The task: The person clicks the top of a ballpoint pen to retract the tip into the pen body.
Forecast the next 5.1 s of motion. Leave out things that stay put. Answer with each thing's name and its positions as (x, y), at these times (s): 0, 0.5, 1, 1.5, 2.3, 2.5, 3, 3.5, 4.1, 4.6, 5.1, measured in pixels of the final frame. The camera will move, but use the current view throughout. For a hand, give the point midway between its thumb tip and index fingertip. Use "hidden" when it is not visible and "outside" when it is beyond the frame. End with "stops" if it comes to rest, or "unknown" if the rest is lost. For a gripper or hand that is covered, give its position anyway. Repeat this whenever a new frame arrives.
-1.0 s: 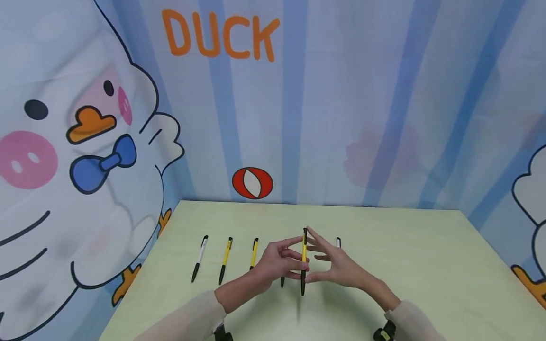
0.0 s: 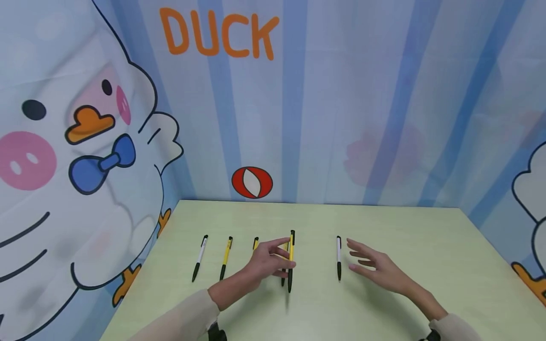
yellow ballpoint pen with black grip: (291, 260) (295, 259) (307, 251) (310, 261) stops
white ballpoint pen with black grip: (339, 258) (339, 258) (339, 258) (339, 258) (339, 258) (339, 258) (339, 258) (332, 263) (303, 257) (312, 256) (322, 257)
left hand: (291, 244) (295, 244) (306, 238) (310, 248) (334, 242) (336, 248) (334, 247) (327, 248) (299, 240) (305, 235) (310, 237)
right hand: (341, 245) (361, 248) (364, 249) (366, 252) (365, 249) (367, 252) (369, 254) (366, 254) (353, 251) (329, 240) (312, 240)

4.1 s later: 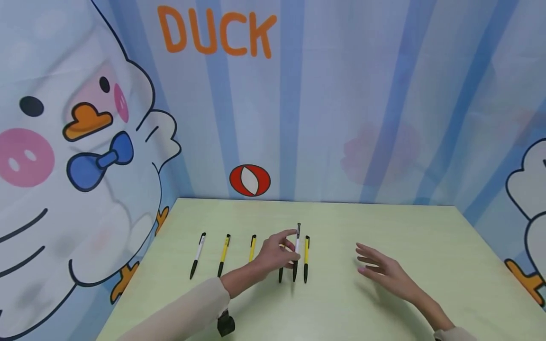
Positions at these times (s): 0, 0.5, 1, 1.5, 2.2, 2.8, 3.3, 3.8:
white ballpoint pen with black grip: (297, 252) (304, 251) (311, 253) (309, 251) (303, 252) (298, 255) (314, 251) (328, 253)
left hand: (297, 238) (303, 233) (307, 235) (308, 233) (302, 236) (298, 240) (312, 237) (326, 239)
right hand: (350, 249) (326, 237) (309, 237) (305, 237) (314, 232) (346, 237) (366, 243) (370, 248)

